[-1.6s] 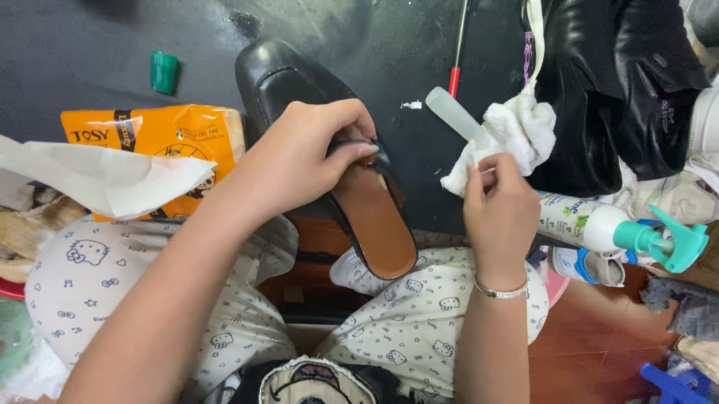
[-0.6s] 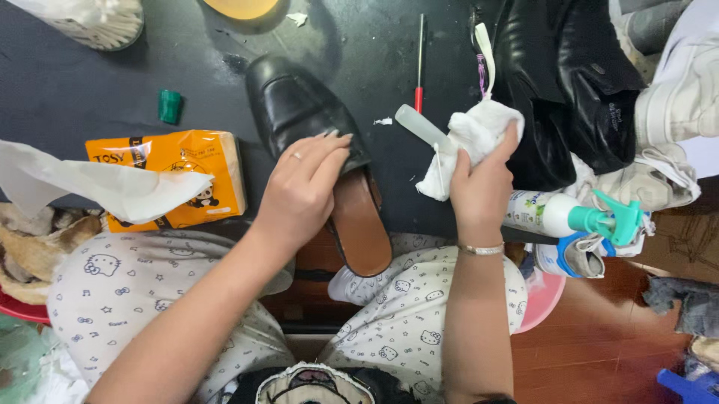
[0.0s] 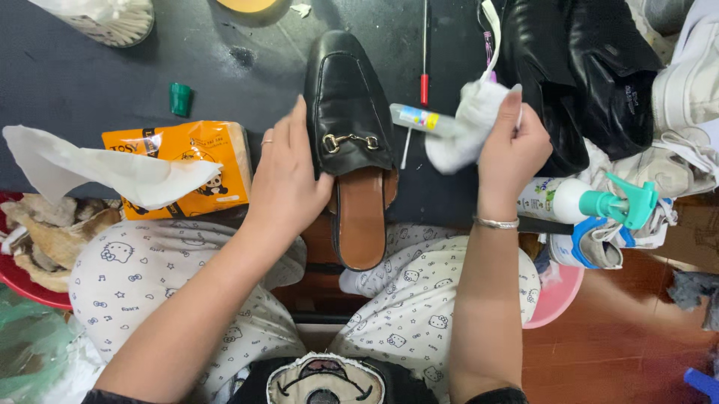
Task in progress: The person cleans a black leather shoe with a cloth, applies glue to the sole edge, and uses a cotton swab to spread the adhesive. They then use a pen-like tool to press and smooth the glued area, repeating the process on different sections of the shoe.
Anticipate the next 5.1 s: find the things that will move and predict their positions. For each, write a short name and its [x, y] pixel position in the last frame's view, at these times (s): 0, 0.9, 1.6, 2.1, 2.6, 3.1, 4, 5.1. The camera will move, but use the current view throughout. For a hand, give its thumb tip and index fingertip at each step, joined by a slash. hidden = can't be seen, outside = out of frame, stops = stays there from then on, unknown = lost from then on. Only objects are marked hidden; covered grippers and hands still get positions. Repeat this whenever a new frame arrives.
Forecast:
black leather mule shoe: [351, 144] [328, 140] [348, 150] [358, 156] [378, 164] [384, 132] [347, 121] [372, 146]
white cloth: [472, 123] [470, 116] [477, 98] stops
black pen: [426, 39] [426, 39] [413, 49] [464, 91] [477, 84] [506, 112] [453, 89] [450, 160]
red pen cap: [425, 90] [425, 90] [424, 121] [423, 146] hidden hidden [414, 140] [405, 214]
translucent glue bottle: [421, 120] [409, 97] stops
left hand: [322, 172]/[297, 98] [291, 143]/[292, 102] [314, 147]/[322, 122] [331, 135]/[346, 125] [335, 159]/[351, 141] [352, 189]/[340, 96] [331, 191]/[347, 150] [341, 242]/[365, 164]
right hand: [517, 97]/[502, 123] [484, 112]/[541, 84] [412, 60]/[426, 58] [433, 112]/[429, 113] [393, 153]/[423, 116] [386, 198]/[430, 105] [383, 119]/[407, 112] [380, 221]/[408, 197]

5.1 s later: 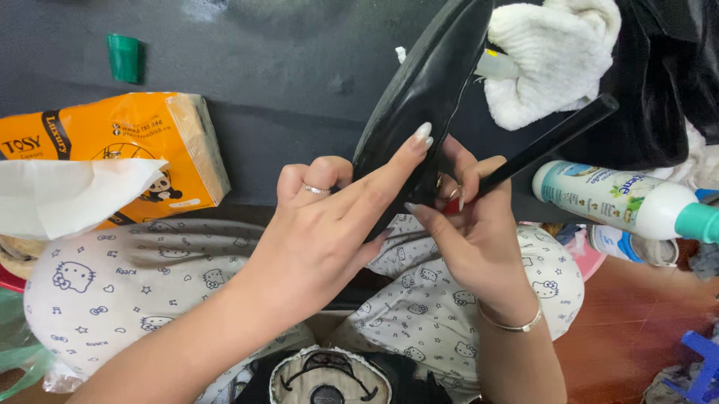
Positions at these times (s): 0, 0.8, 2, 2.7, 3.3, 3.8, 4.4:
black leather mule shoe: [418, 118] [371, 200] [374, 173] [383, 173] [373, 181] [362, 180] [370, 180]
black pen: [539, 148] [520, 92] [458, 42] [544, 25] outside outside [519, 14]
red pen cap: [453, 206] hidden [449, 142] [479, 122] hidden hidden [437, 33]
left hand: [372, 249]/[415, 156] [364, 181]/[356, 147] [354, 148]/[336, 154] [355, 150]/[336, 158] [349, 153]/[325, 167] [338, 148]/[318, 166] [345, 145]/[325, 157]
right hand: [419, 214]/[461, 189] [415, 165]/[450, 166] [392, 134]/[437, 129] [498, 62]/[471, 94] outside/[478, 52] [446, 1]/[425, 19] [471, 20]/[462, 17]

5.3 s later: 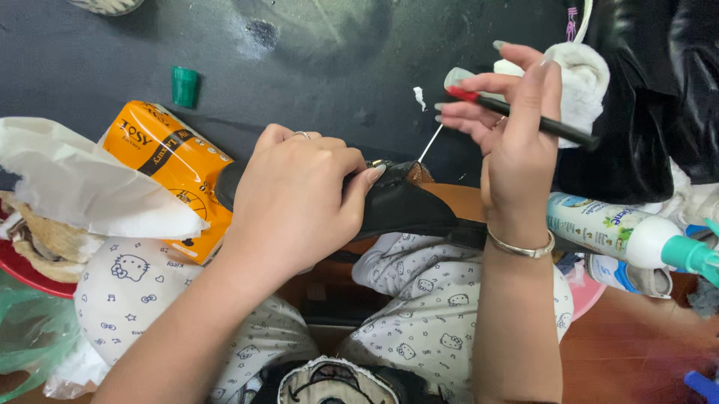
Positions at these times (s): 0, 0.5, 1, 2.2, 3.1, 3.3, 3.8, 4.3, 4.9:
black pen: [530, 120] [513, 129] [585, 67] [488, 239] [481, 236] [483, 235] [487, 236] [485, 234] [497, 242]
red pen cap: [462, 94] [457, 88] [461, 103] [436, 125] stops
right hand: [546, 76]/[505, 61] [520, 92]/[521, 29] [522, 79]/[485, 93] [446, 203]/[463, 218] [435, 197]/[451, 215] [435, 195]/[451, 211] [439, 191]/[456, 207] [438, 192]/[454, 208] [460, 202]/[476, 216]

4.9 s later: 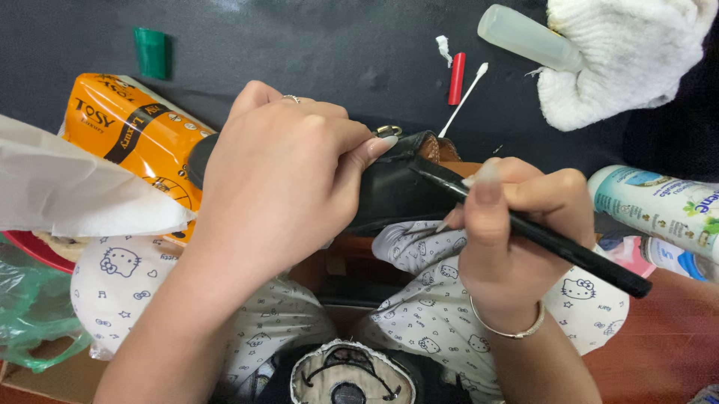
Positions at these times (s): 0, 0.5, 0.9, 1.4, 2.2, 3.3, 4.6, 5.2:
black leather mule shoe: [388, 189] [386, 188] [385, 188] [388, 186] [383, 180] [373, 186] stops
black pen: [530, 230] [502, 225] [501, 227] [508, 246] [437, 260] [425, 263] [446, 263] [494, 284]
left hand: [381, 144]/[356, 161] [382, 144]/[359, 163] [382, 147]/[359, 165] [376, 147]/[356, 162] [367, 144]/[346, 166] [362, 160]/[341, 178] [359, 152]/[339, 177] [362, 149]/[340, 169]
right hand: [481, 178]/[503, 196] [438, 171]/[463, 189] [436, 170]/[462, 188] [453, 202]/[492, 206] [407, 215]/[429, 222] [401, 219]/[419, 227] [410, 213]/[436, 226] [458, 207]/[486, 216]

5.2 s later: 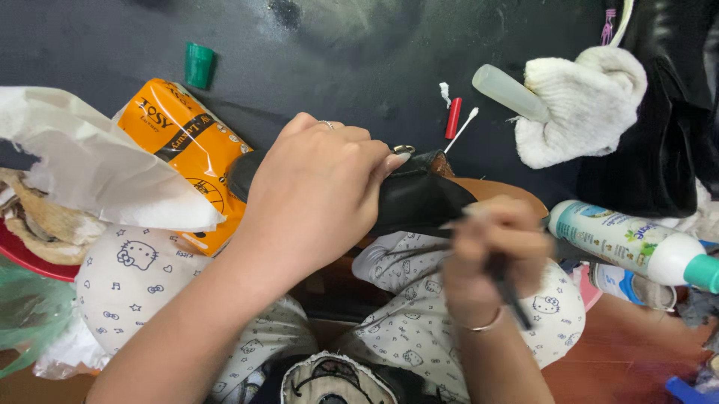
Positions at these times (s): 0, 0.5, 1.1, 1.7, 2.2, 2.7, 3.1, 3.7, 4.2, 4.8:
black leather mule shoe: [402, 196] [406, 163] [417, 197] [417, 179] [420, 185] [426, 183] [409, 158] [418, 134] [403, 142] [397, 102]
black pen: [500, 281] [627, 248] [645, 176] [562, 194] [560, 197] [557, 203] [550, 202] [506, 218] [492, 243] [452, 229]
left hand: [392, 165]/[370, 180] [402, 120]/[370, 144] [396, 176]/[385, 182] [384, 132]/[368, 144] [385, 139]/[374, 145] [382, 146]/[372, 147] [373, 132]/[386, 121] [438, 201]/[436, 162] [389, 167]/[391, 166] [396, 170]/[394, 180]
right hand: [471, 216]/[492, 226] [645, 227]/[615, 222] [642, 157]/[614, 146] [506, 223]/[532, 172] [501, 227]/[533, 172] [489, 252]/[551, 188] [467, 241]/[544, 182] [456, 246]/[497, 218] [440, 244]/[480, 243] [408, 213]/[447, 222]

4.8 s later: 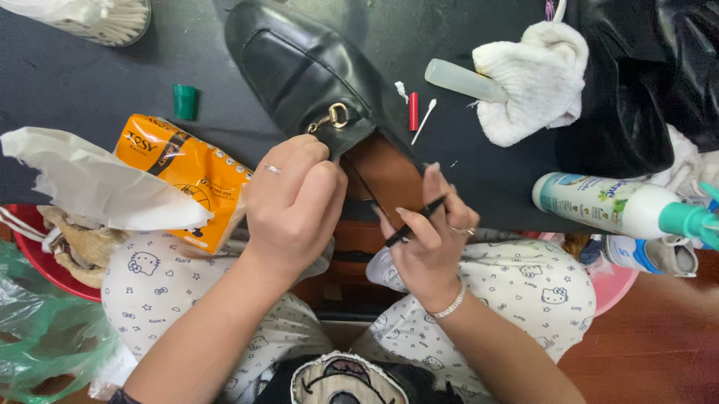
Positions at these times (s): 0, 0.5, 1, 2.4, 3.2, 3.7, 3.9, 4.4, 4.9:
black leather mule shoe: [337, 112] [407, 119] [371, 115] [372, 116] [365, 115] [362, 116] [369, 107] stops
black pen: [416, 221] [395, 263] [358, 261] [487, 140] [465, 147] [509, 163] [448, 199] [342, 89] [319, 87]
left hand: [337, 167]/[328, 174] [342, 132]/[320, 154] [321, 138]/[303, 111] [365, 181]/[352, 208] [362, 174]/[358, 199] [359, 179]/[332, 211] [365, 187]/[332, 215] [342, 162]/[344, 175] [325, 137]/[340, 157]
right hand: [379, 212]/[404, 213] [356, 243]/[386, 257] [340, 246]/[347, 251] [404, 154]/[471, 126] [397, 175]/[452, 134] [451, 148]/[501, 120] [430, 157]/[462, 115] [452, 128]/[473, 111] [426, 132]/[435, 131]

